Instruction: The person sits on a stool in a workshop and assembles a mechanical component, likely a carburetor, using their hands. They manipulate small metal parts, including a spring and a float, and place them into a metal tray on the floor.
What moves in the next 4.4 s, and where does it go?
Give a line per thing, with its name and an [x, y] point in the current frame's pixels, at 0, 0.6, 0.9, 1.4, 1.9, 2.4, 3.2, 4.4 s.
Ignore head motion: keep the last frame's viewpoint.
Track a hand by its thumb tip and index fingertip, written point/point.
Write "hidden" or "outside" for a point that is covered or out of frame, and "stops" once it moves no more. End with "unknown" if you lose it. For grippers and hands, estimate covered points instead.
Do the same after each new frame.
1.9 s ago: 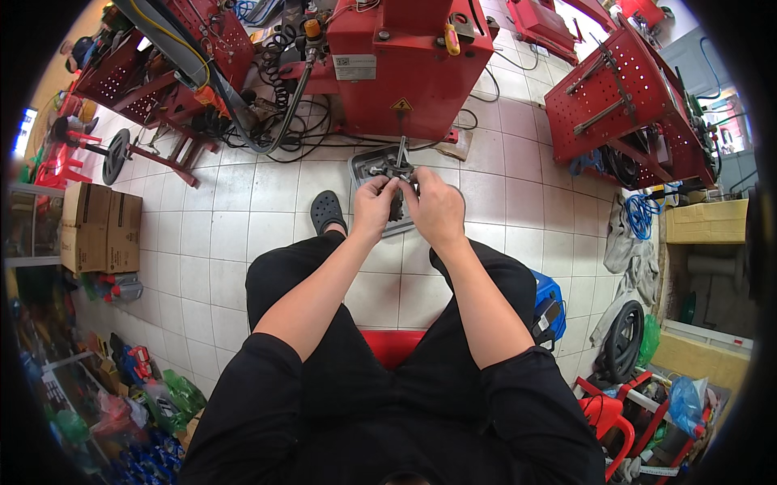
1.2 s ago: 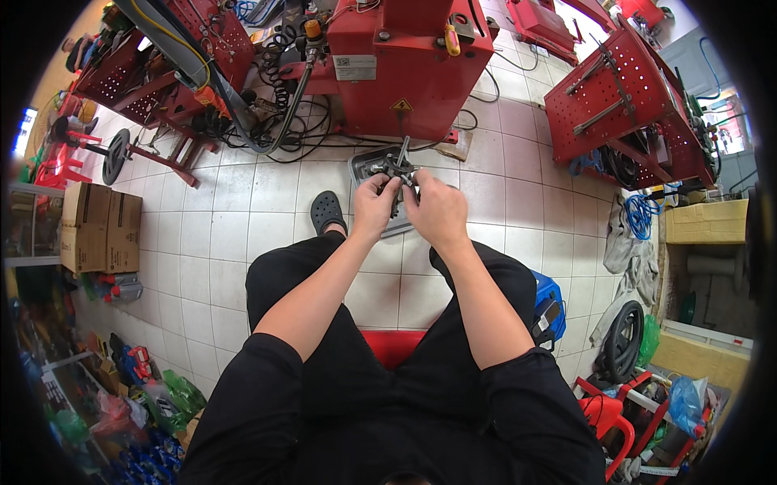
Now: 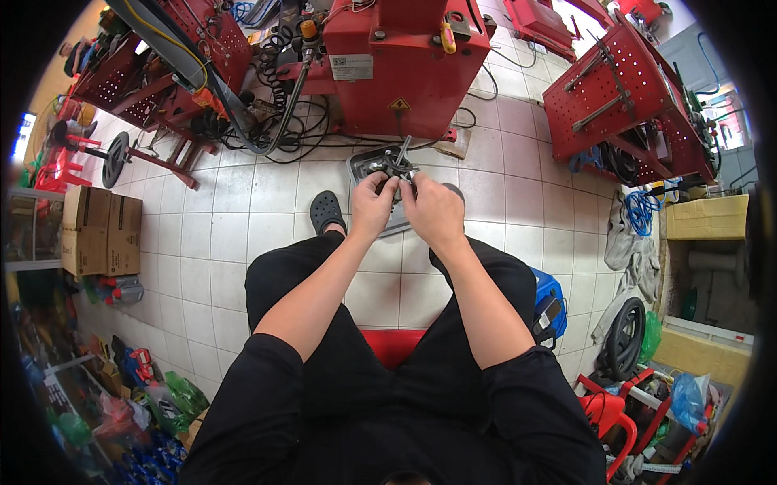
right hand: [406, 181]/[417, 192] [405, 179]/[402, 196] [406, 179]/[401, 194] [409, 184]/[419, 192] stops

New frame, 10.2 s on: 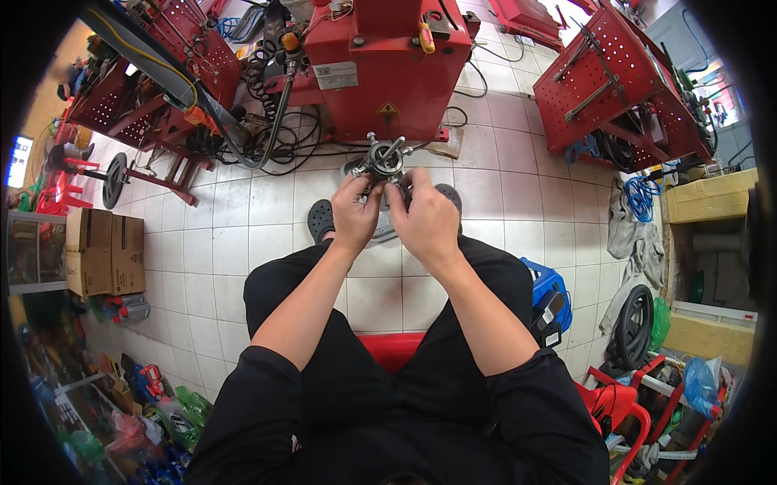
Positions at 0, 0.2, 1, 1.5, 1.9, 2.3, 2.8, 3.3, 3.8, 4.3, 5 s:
metal ring puller assembly with radial bolts and central shaft: [385, 160] [385, 161] [387, 161] [387, 162] [386, 162] [381, 166] [378, 169] [381, 169] [390, 174] [387, 174] [402, 190]
left hand: [377, 184]/[379, 177] [380, 186]/[379, 181] [380, 187]/[380, 180] [381, 186]/[380, 181] [379, 186]/[377, 180] [378, 180]/[376, 182] [377, 175]/[379, 179] [378, 179]/[381, 178] [394, 196]/[390, 189] [390, 195]/[389, 190] [391, 206]/[395, 186]
right hand: [395, 186]/[408, 190] [395, 186]/[408, 189] [392, 188]/[408, 190] [391, 188]/[407, 194] [389, 187]/[401, 196] [389, 192]/[397, 185] [390, 199]/[388, 175] [392, 189]/[397, 177] [400, 182]/[407, 180] [398, 178]/[405, 185] [417, 161]/[392, 169]

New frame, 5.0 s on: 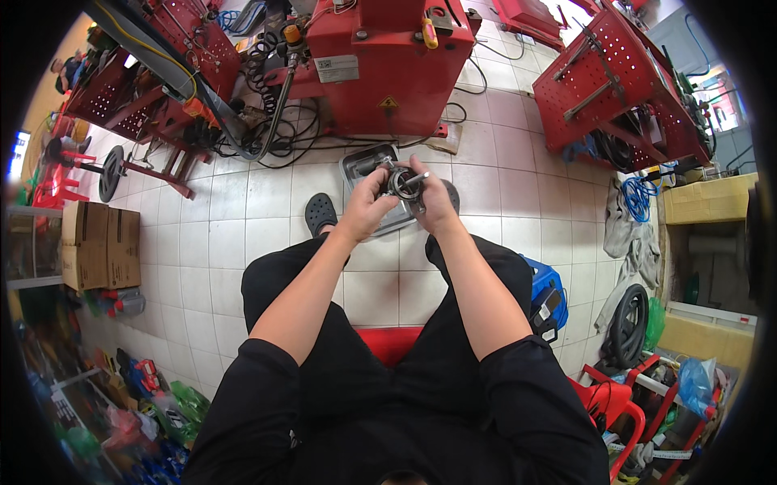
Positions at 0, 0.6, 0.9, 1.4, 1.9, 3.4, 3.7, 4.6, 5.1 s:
metal ring puller assembly with radial bolts and central shaft: [403, 183] [411, 177] [408, 179] [407, 181] [385, 179] [395, 167] [379, 395] [425, 468] [413, 481]
left hand: [392, 199]/[396, 179] [390, 178]/[385, 195] [383, 170]/[388, 199] [385, 175]/[384, 181] [406, 192]/[392, 180] [405, 209]/[381, 166] [396, 391]/[370, 352] [426, 433]/[418, 414] [420, 441]/[417, 430]
right hand: [419, 155]/[394, 161] [434, 152]/[415, 168] [429, 155]/[412, 169] [428, 160]/[408, 167] [442, 156]/[423, 173] [437, 118]/[431, 117] [424, 431]/[406, 408] outside outside

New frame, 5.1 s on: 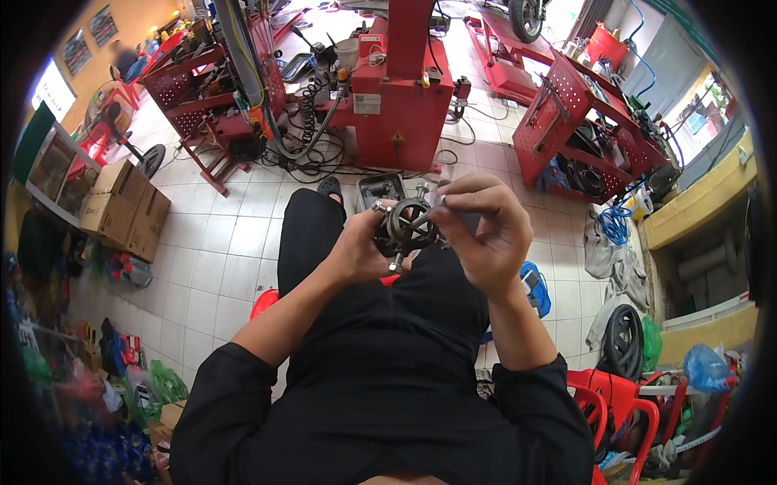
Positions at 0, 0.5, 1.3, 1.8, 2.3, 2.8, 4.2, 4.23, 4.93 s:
metal ring puller assembly with radial bolts and central shaft: [407, 227] [402, 223] [399, 226] [388, 212] [381, 202] [380, 204] [372, 197] stops
left hand: [411, 260]/[409, 217] [402, 252]/[398, 209] [401, 254]/[394, 214] [397, 237]/[385, 209] [395, 230]/[381, 195] [393, 232]/[381, 197] [387, 227]/[378, 198] stops
right hand: [432, 215]/[451, 202] [439, 220]/[445, 200] [423, 256]/[444, 214] [451, 219]/[446, 215] [477, 208]/[444, 192] [453, 197]/[423, 207] [443, 170]/[423, 174] [438, 173]/[418, 178] [426, 178]/[404, 167]

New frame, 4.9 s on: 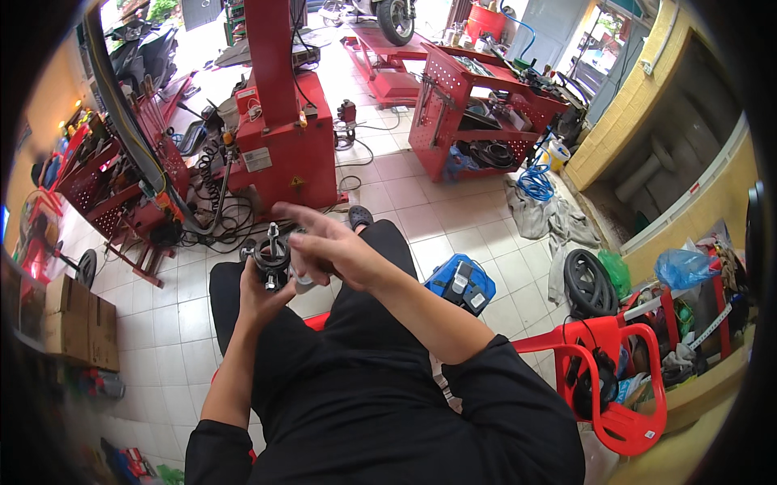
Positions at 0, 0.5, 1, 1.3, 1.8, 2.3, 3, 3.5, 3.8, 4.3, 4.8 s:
metal ring puller assembly with radial bolts and central shaft: [272, 255] [275, 252] [287, 257] [285, 254] [282, 251] [285, 259] [288, 260] [319, 250] [306, 266] [303, 276] [299, 270]
left hand: [294, 278]/[277, 254] [299, 281]/[280, 254] [306, 284]/[289, 257] [303, 281]/[285, 252] [302, 279]/[283, 249] [304, 284]/[286, 255] [306, 286]/[287, 254] [344, 280]/[327, 240] [331, 296]/[319, 253] [327, 304]/[313, 268] [323, 303]/[311, 264]
right hand: [296, 229]/[279, 223] [302, 222]/[295, 234] [299, 225]/[304, 248] [301, 231]/[301, 247] [307, 231]/[302, 238] [292, 244]/[296, 256] [298, 250]/[288, 243] [318, 250]/[318, 230] [315, 275]/[317, 259] [306, 289]/[318, 270] [304, 283]/[307, 264]

